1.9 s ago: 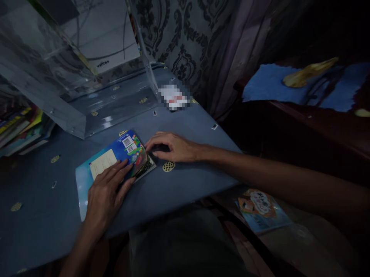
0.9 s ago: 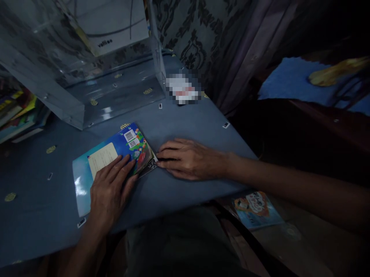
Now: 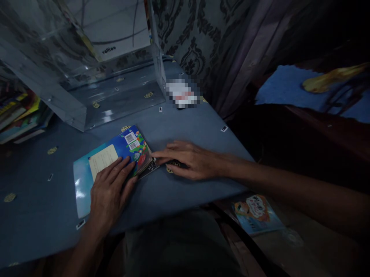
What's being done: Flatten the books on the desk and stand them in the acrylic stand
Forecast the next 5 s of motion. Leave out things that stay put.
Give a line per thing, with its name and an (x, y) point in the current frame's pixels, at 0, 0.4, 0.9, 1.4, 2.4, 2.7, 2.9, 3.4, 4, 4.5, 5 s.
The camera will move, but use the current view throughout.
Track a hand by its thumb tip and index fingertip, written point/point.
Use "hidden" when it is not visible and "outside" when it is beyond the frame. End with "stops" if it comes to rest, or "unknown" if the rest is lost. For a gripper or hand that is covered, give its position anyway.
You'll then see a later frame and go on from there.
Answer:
right hand: (168, 166)/(149, 159) (167, 166)/(152, 162) (167, 167)/(154, 173) (166, 169)/(160, 172) (167, 165)/(153, 162) (167, 164)/(151, 162) (167, 163)/(155, 166) (166, 168)/(153, 173) (167, 169)/(158, 176) (168, 164)/(150, 163) (167, 166)/(154, 170)

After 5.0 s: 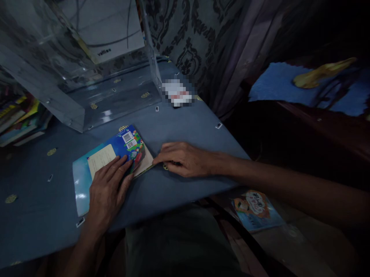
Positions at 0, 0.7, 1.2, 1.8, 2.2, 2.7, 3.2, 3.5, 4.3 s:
blue children's book with a red carp cover: (110, 165) (110, 165) (111, 165) (110, 165) (109, 165) (105, 174) (108, 206) (88, 233) (122, 165)
left hand: (131, 174)/(133, 161) (127, 173)/(132, 161) (135, 178)/(140, 163) (138, 180)/(143, 166) (109, 200)/(116, 184) (97, 229)/(78, 199) (86, 257)/(90, 243) outside (111, 103)/(114, 112)
right hand: (163, 163)/(150, 168) (162, 166)/(155, 173) (164, 169)/(161, 176) (162, 169)/(147, 171) (154, 171)/(142, 172) (147, 179)/(143, 165) (155, 214)/(149, 181) (161, 206)/(151, 195) (153, 174)/(164, 180)

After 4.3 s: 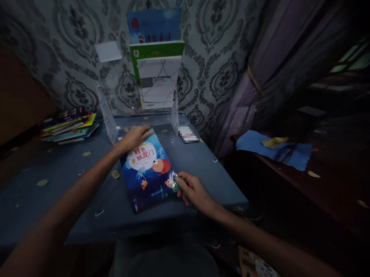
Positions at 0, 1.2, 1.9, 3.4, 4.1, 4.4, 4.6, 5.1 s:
left hand: (152, 130)/(149, 135) (166, 184)/(176, 177) (166, 187)/(177, 184) stops
right hand: (172, 177)/(176, 186) (171, 179)/(176, 180) (171, 176)/(178, 181) (156, 153)/(152, 147) (156, 153)/(152, 147) (169, 167)/(162, 158) (178, 184)/(171, 166) (177, 194)/(170, 169)

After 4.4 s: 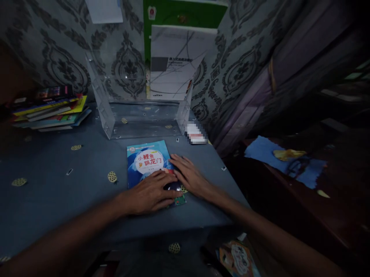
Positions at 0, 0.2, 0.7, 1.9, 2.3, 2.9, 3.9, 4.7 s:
blue children's book with a red carp cover: (153, 172) (154, 171) (153, 173) (157, 176) (155, 173) (155, 175) (156, 168) (169, 88)
left hand: (175, 201)/(183, 196) (174, 201)/(182, 195) (174, 200)/(183, 194) (158, 152)/(161, 144) (133, 159)/(129, 147) (142, 170)/(140, 159) (135, 169)/(126, 155) (157, 90)/(149, 73)
right hand: (174, 172)/(166, 160) (184, 194)/(177, 172) (182, 203)/(175, 175) (178, 204)/(174, 180) (158, 170)/(156, 155) (151, 159)/(156, 142) (179, 181)/(168, 172) (187, 108)/(183, 106)

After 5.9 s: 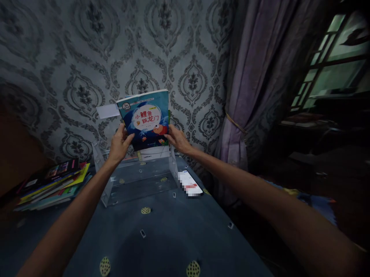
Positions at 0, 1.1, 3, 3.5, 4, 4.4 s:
blue children's book with a red carp cover: (147, 123) (153, 131) (154, 137) stops
left hand: (134, 134)/(130, 129) (139, 141)/(136, 137) (136, 148)/(132, 140) (137, 149)/(133, 134) (136, 149)/(134, 134) (128, 148)/(134, 139)
right hand: (165, 135)/(164, 133) (166, 143)/(168, 140) unknown

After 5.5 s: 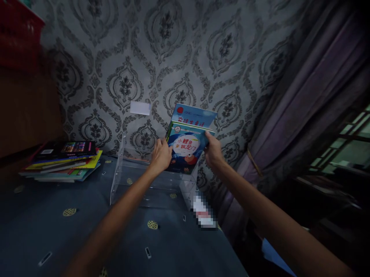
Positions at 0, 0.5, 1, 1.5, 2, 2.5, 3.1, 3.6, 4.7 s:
black book with pink cover pictures: (68, 149) (68, 149) (68, 149) (68, 149) (69, 150) (69, 148) (66, 151) (65, 152) (56, 209)
left hand: (170, 146)/(166, 140) (168, 145)/(163, 138) (164, 155)/(165, 143) (144, 184)/(151, 174) (84, 157)/(77, 147) (91, 154)/(82, 149) (84, 159)/(78, 153) (82, 159)/(76, 155) (31, 244)/(55, 223)

